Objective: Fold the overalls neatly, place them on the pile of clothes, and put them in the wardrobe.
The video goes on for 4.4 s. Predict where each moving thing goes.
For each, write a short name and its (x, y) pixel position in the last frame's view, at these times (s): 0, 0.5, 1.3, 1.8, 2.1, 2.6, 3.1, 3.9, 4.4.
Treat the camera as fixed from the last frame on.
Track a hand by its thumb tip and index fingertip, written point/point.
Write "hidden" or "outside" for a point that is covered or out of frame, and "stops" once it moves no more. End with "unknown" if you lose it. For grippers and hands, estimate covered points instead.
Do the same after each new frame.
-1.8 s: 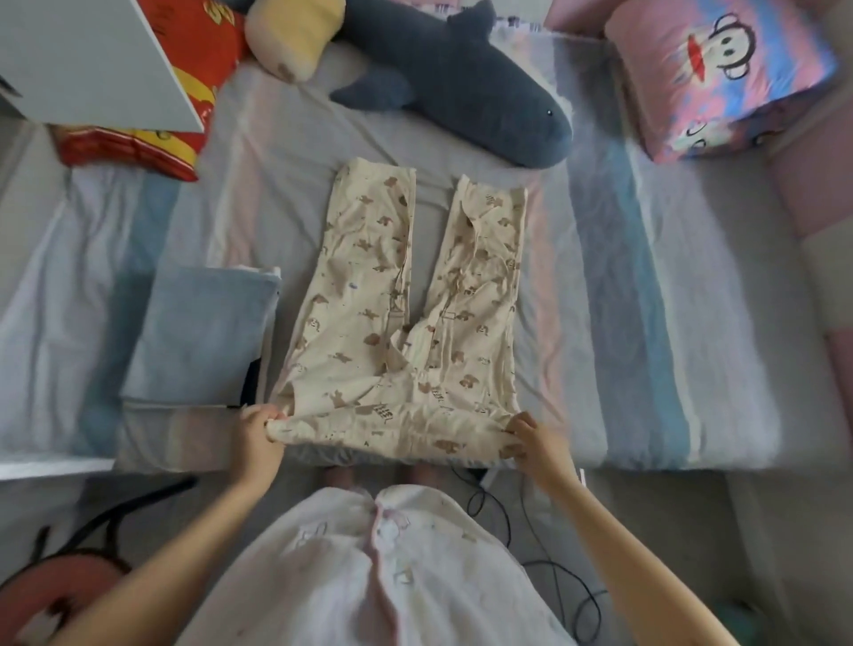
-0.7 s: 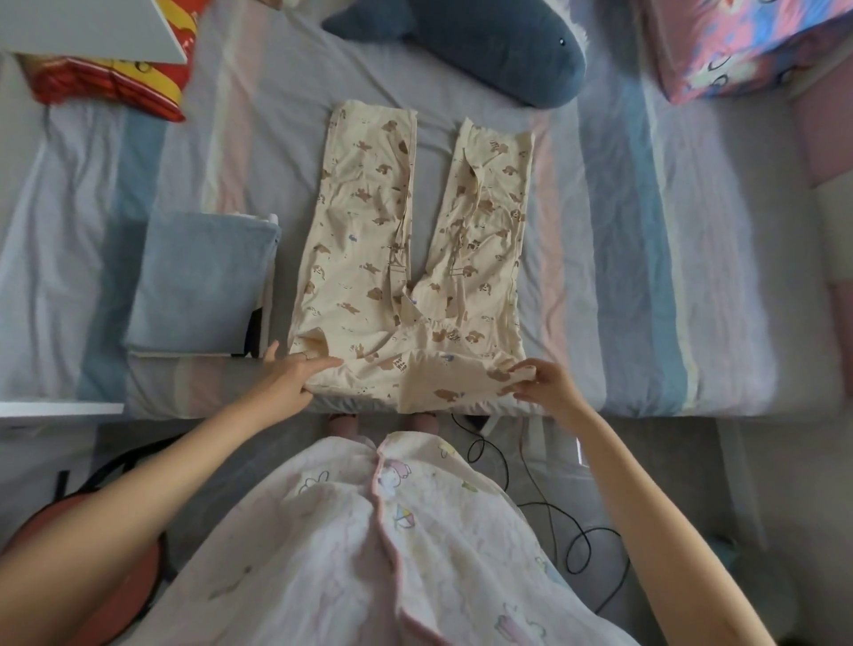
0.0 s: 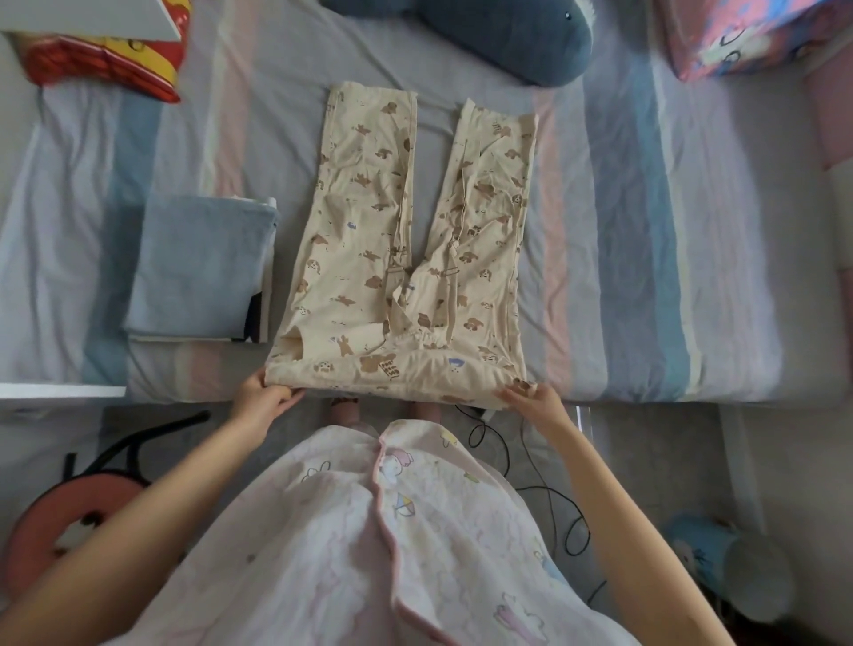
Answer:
cream dog-print overalls: (407, 301) (402, 312) outside (474, 108) (416, 252) (406, 270) (458, 223) (451, 265) outside
left hand: (287, 401)/(283, 367) (292, 389)/(283, 380) outside (311, 86)/(301, 60) (306, 313)/(291, 294) (300, 274)/(264, 245) (476, 135)/(488, 101) (297, 105)/(309, 101) unknown
right hand: (490, 386)/(502, 392) (495, 429)/(503, 421) outside (611, 153)/(621, 165) (518, 327)/(522, 333) (483, 367)/(479, 329) (490, 198)/(497, 139) (547, 279)/(553, 269) unknown

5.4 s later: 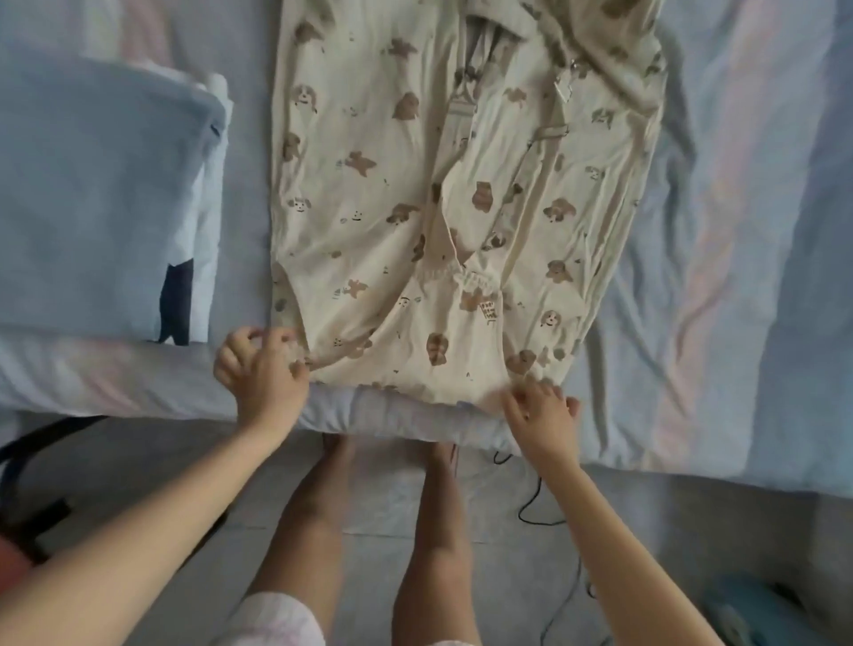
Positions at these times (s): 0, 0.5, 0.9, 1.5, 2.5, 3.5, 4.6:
cream dog-print overalls: (456, 187) (448, 226) (446, 238) (442, 278) (432, 317) (453, 204) (459, 203)
left hand: (295, 365)/(291, 346) (418, 355)/(395, 338) (388, 390)/(404, 388) (359, 443)/(376, 438) (367, 460)/(368, 425) (387, 241)/(408, 262) (465, 243)/(454, 251)
right hand: (506, 391)/(510, 392) (465, 329)/(466, 317) (459, 419)/(455, 387) (491, 460)/(459, 448) (450, 436)/(434, 440) (522, 282)/(519, 273) (482, 259)/(465, 262)

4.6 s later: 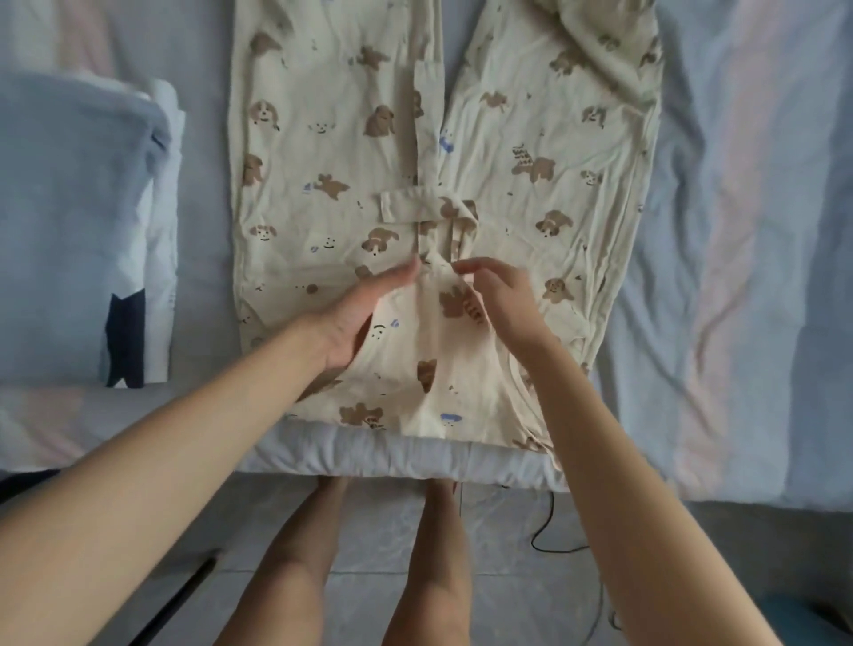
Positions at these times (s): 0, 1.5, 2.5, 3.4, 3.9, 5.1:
cream dog-print overalls: (433, 206) (394, 271) (421, 285) (421, 285) (410, 292) (433, 240)
left hand: (441, 255)/(435, 263) (300, 416)/(299, 346) (397, 398)/(402, 343) (301, 368)/(286, 321) (262, 451)/(237, 432) (336, 383)/(321, 369)
right hand: (469, 271)/(450, 275) (348, 463)/(335, 434) (397, 378)/(414, 323) (443, 412)/(463, 362) (351, 487)/(345, 460) (507, 362)/(503, 362)

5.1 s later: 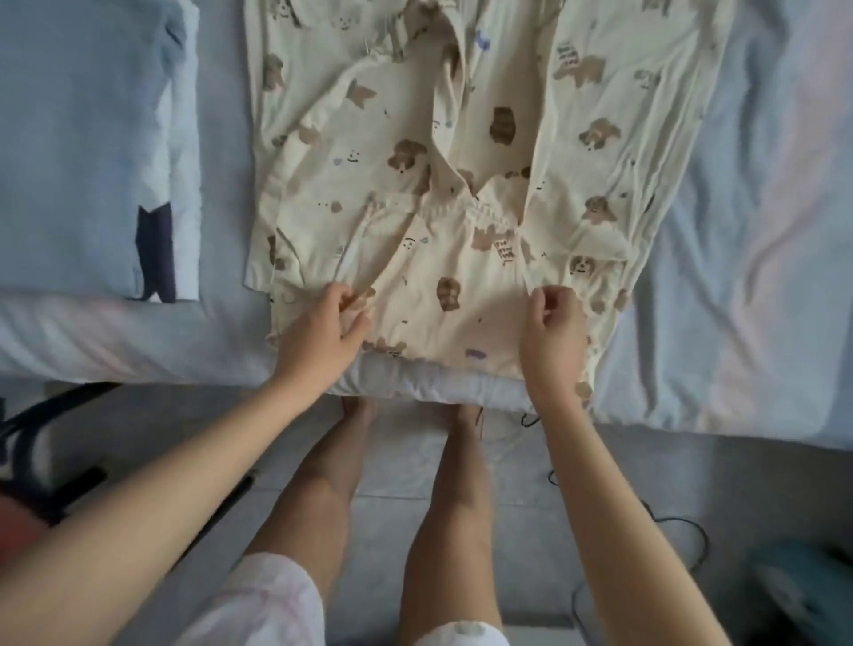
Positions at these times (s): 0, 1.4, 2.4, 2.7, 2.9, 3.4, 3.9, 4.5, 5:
cream dog-print overalls: (467, 166) (464, 192) (464, 192) (475, 166) (471, 145) (475, 109) (470, 104) (470, 104) (466, 190)
left hand: (365, 309)/(350, 297) (436, 335)/(426, 273) (371, 218)/(391, 169) (318, 117)/(336, 100) outside outside (445, 7)/outside (435, 217)/(449, 171) (352, 321)/(277, 290)
right hand: (542, 293)/(537, 295) (466, 275)/(476, 232) (530, 231)/(533, 189) (551, 84)/(590, 39) outside outside (480, 55)/outside (463, 243)/(461, 182) (551, 348)/(607, 348)

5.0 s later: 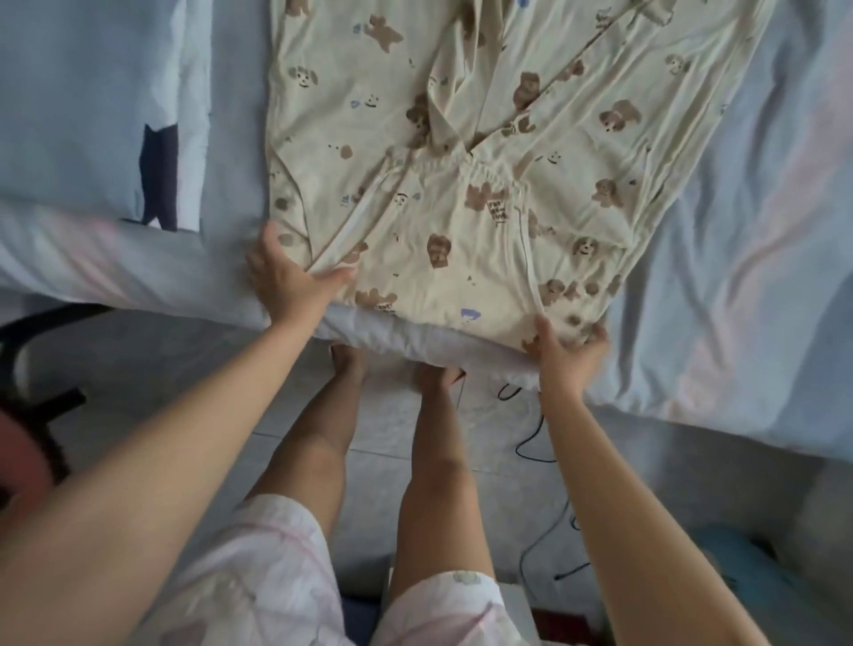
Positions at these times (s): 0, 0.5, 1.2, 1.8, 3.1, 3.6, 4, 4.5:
cream dog-print overalls: (480, 147) (496, 69) hidden hidden hidden hidden hidden hidden
left hand: (350, 267)/(276, 226) (281, 230)/(258, 192) unknown
right hand: (540, 317)/(592, 323) (596, 318)/(640, 266) unknown

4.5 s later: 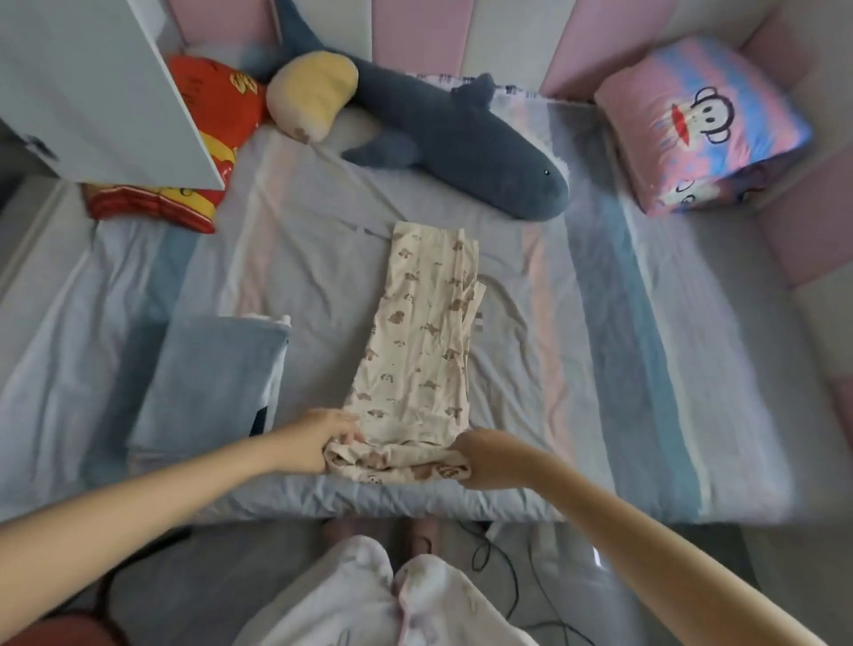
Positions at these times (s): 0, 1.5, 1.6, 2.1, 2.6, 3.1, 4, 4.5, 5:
cream dog-print overalls: (416, 360) (412, 359) (413, 355) (418, 349) (426, 350) (421, 337) (416, 360) (413, 382) (408, 392)
left hand: (340, 465)/(345, 460) (399, 302)/(393, 297) (406, 292)/(401, 287) (416, 296)/(405, 282) (453, 303)/(450, 307) (461, 321)/(465, 323) (391, 329)/(385, 335) (380, 364)/(373, 372) (363, 421)/(353, 418)
right hand: (465, 473)/(463, 471) (447, 289)/(451, 298) (454, 284)/(455, 290) (481, 315)/(486, 317) (445, 330)/(442, 325) (483, 302)/(475, 307) (465, 341)/(464, 349) (464, 389)/(463, 393) (408, 433)/(419, 429)

